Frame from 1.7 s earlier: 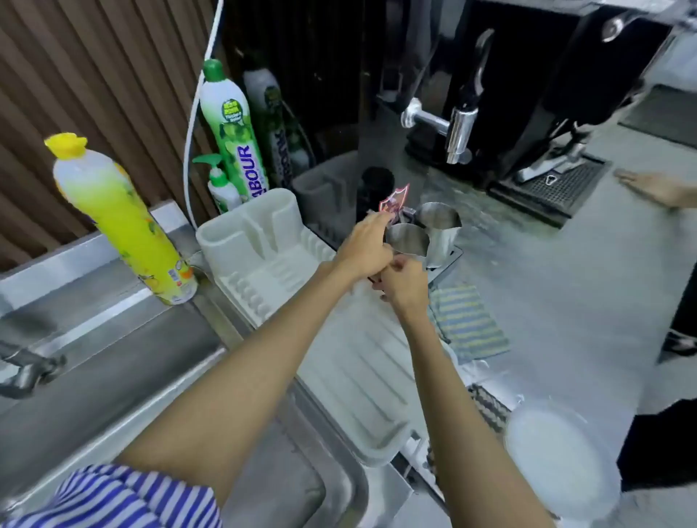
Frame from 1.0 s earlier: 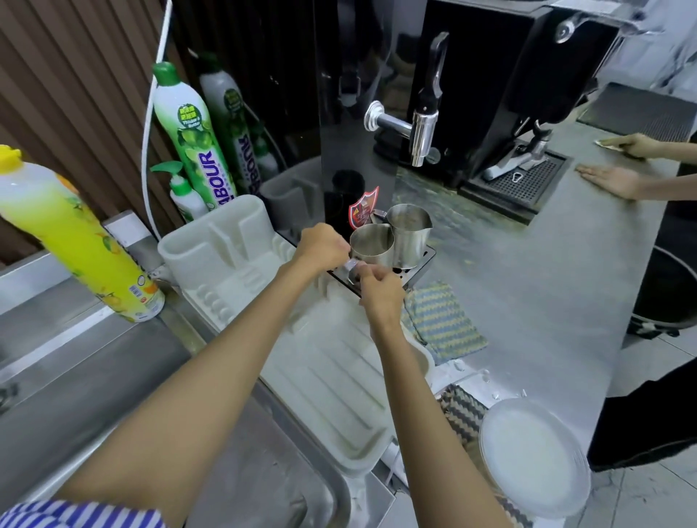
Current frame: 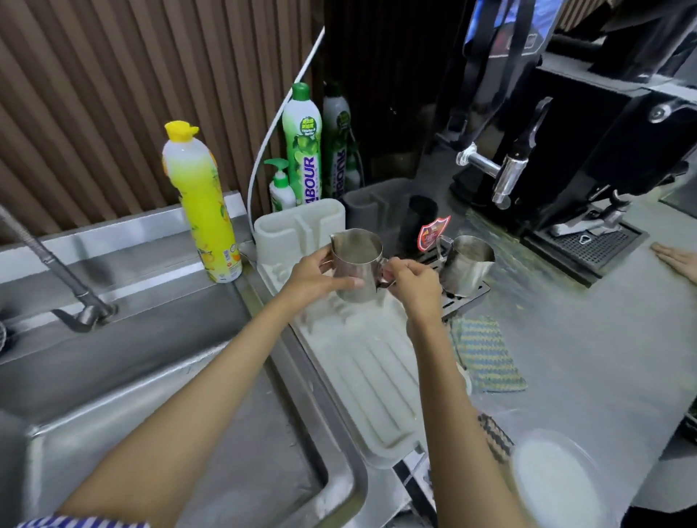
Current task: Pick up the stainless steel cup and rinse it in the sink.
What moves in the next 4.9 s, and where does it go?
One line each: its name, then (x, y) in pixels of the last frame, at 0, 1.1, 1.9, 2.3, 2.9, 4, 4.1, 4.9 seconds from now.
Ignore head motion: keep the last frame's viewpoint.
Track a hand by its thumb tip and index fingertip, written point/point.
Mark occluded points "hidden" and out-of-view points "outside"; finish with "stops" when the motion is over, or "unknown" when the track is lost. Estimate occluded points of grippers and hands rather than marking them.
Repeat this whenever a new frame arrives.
stainless steel cup with handle: (357, 265) (109, 315) (119, 309) (101, 327) (39, 392) (43, 359) (20, 346) (42, 373)
metal faucet lever handle: (72, 320) hidden hidden (22, 324) outside stops
left hand: (357, 284)/(339, 247) (45, 321)/(36, 332) unknown
right hand: (380, 262)/(374, 269) (141, 297)/(145, 308) (151, 295)/(151, 305) (134, 309)/(138, 321) (71, 337)/(93, 348) (54, 328)/(80, 333) (62, 326)/(74, 333) (48, 329)/(82, 331)

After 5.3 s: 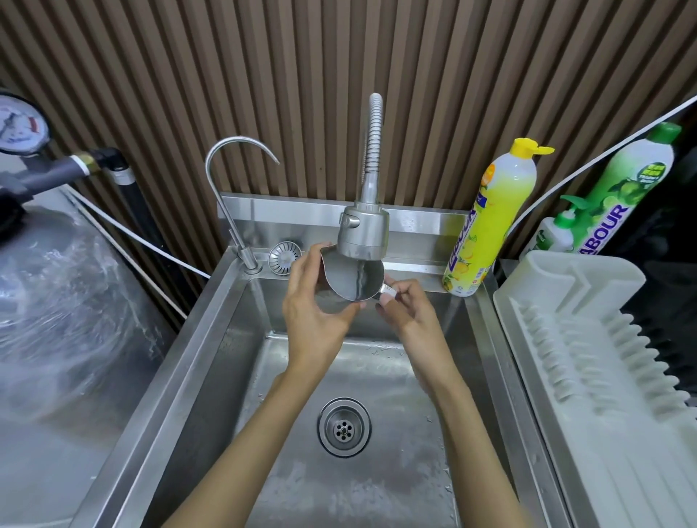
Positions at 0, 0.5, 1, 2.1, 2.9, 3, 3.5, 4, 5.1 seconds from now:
stainless steel cup with handle: (352, 277) (357, 318) (354, 280) (342, 278) (360, 276) (354, 279) (369, 318) (349, 267) (353, 272)
left hand: (370, 301)/(340, 243) (379, 304)/(341, 286) (376, 301)/(333, 241) (370, 296)/(324, 239) (381, 298)/(337, 240) (373, 297)/(334, 234) (383, 308)/(362, 301) (366, 284)/(332, 222) (386, 291)/(349, 230)
right hand: (379, 296)/(383, 300) (390, 283)/(398, 292) (381, 293)/(383, 298) (372, 288)/(371, 296) (387, 291)/(394, 296) (375, 295)/(378, 301) (397, 279)/(410, 286) (366, 296)/(375, 300) (376, 293)/(383, 301)

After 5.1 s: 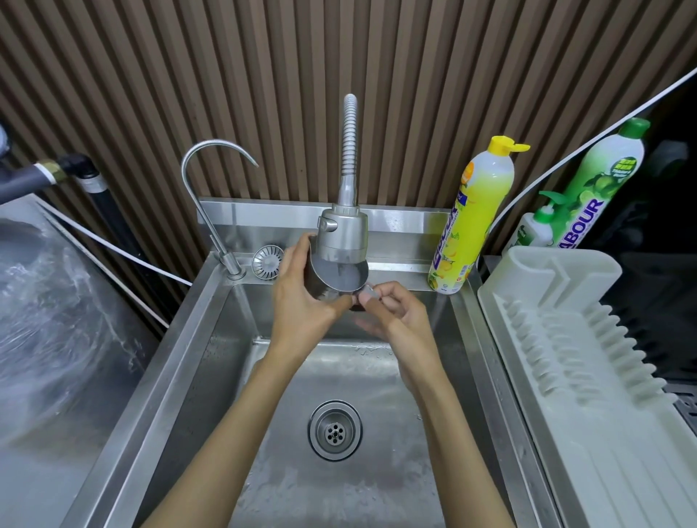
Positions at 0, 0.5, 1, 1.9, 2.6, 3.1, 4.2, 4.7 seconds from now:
stainless steel cup with handle: (335, 275) (355, 317) (331, 274) (345, 306) (370, 271) (333, 301) (329, 286) (358, 301)
left hand: (369, 293)/(330, 233) (376, 312)/(348, 303) (360, 297)/(324, 239) (353, 337)/(347, 323) (365, 348)/(351, 327) (355, 325)/(307, 274) (360, 307)/(303, 248) (384, 316)/(353, 291)
right hand: (360, 295)/(366, 303) (373, 289)/(392, 303) (357, 300)/(367, 304) (360, 288)/(360, 278) (364, 299)/(355, 288) (365, 310)/(377, 318) (363, 299)/(363, 307) (379, 286)/(393, 296)

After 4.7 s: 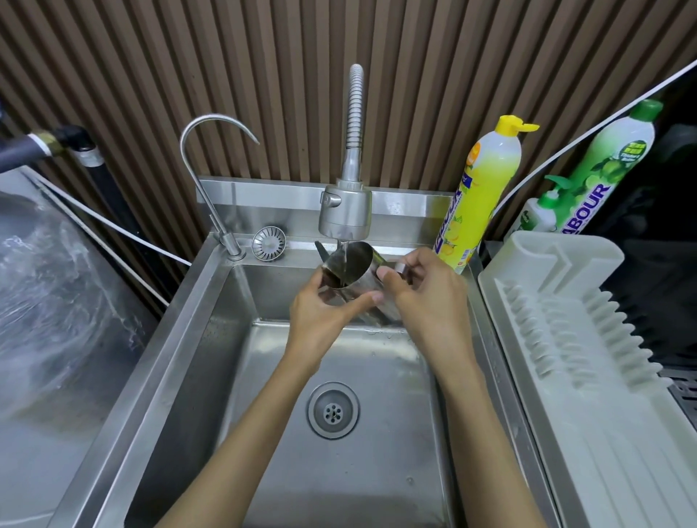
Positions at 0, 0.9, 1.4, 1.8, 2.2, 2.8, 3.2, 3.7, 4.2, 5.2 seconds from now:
stainless steel cup with handle: (360, 280) (354, 304) (335, 257) (330, 293) (355, 269) (331, 293) (353, 268) (324, 260) (359, 278) (353, 284)
left hand: (386, 296)/(355, 271) (375, 285)/(345, 272) (366, 279)/(320, 221) (367, 276)/(308, 249) (377, 289)/(352, 253) (371, 281)/(308, 249) (375, 289)/(346, 255) (351, 274)/(300, 225) (379, 291)/(356, 266) (367, 301)/(349, 275)
right hand: (382, 265)/(395, 275) (376, 262)/(395, 283) (365, 270)/(379, 280) (363, 271)/(371, 292) (384, 261)/(395, 272) (368, 270)/(373, 289) (381, 259)/(399, 272) (358, 267)/(361, 283) (383, 263)/(392, 268) (374, 273)/(390, 281)

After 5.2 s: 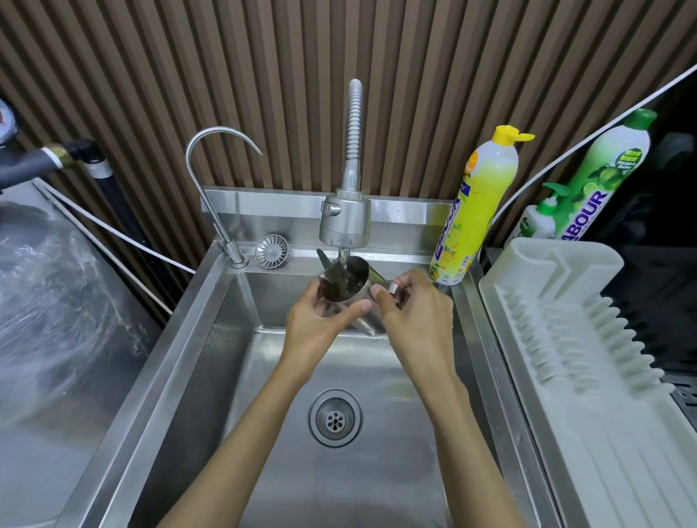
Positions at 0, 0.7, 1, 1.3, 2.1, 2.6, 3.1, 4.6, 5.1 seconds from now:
stainless steel cup with handle: (354, 291) (324, 290) (360, 302) (346, 265) (359, 284) (328, 266) (354, 281) (368, 281) (378, 270)
left hand: (367, 307)/(350, 283) (362, 268)/(322, 267) (366, 287)/(358, 276) (370, 287)/(337, 242) (379, 294)/(357, 261) (364, 273)/(311, 228) (367, 299)/(351, 264) (353, 314)/(350, 300) (373, 325)/(345, 300)
right hand: (375, 280)/(390, 288) (363, 267)/(369, 286) (381, 268)/(394, 278) (375, 278)/(387, 285) (382, 269)/(393, 280) (365, 272)/(367, 282) (377, 273)/(387, 280) (366, 291)/(355, 278) (377, 284)/(372, 274)

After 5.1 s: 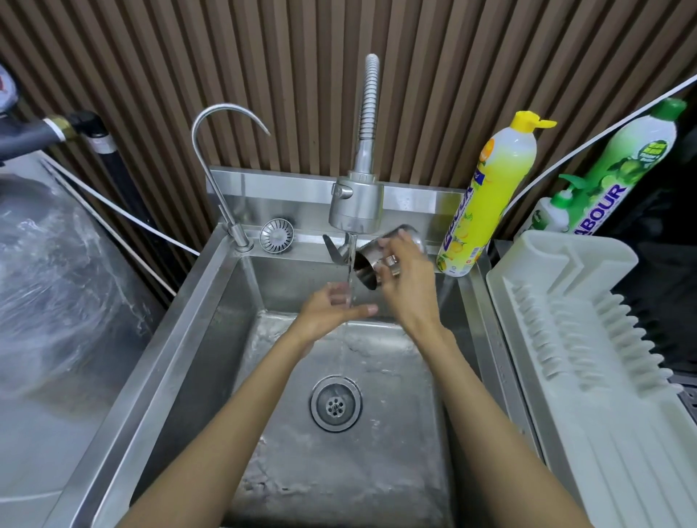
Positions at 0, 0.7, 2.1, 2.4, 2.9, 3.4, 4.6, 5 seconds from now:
stainless steel cup with handle: (386, 257) (325, 264) (353, 259) (343, 244) (363, 285) (338, 252) (334, 249) (370, 282)
left hand: (378, 313)/(350, 287) (362, 276)/(308, 221) (379, 285)/(349, 246) (368, 265)/(334, 203) (377, 276)/(340, 259) (357, 275)/(329, 216) (362, 265)/(318, 215) (386, 287)/(361, 261)
right hand: (384, 271)/(379, 261) (361, 269)/(363, 281) (384, 247)/(395, 251) (374, 260)/(378, 266) (386, 246)/(397, 263) (366, 269)/(372, 274) (367, 259)/(363, 274) (396, 251)/(408, 260)

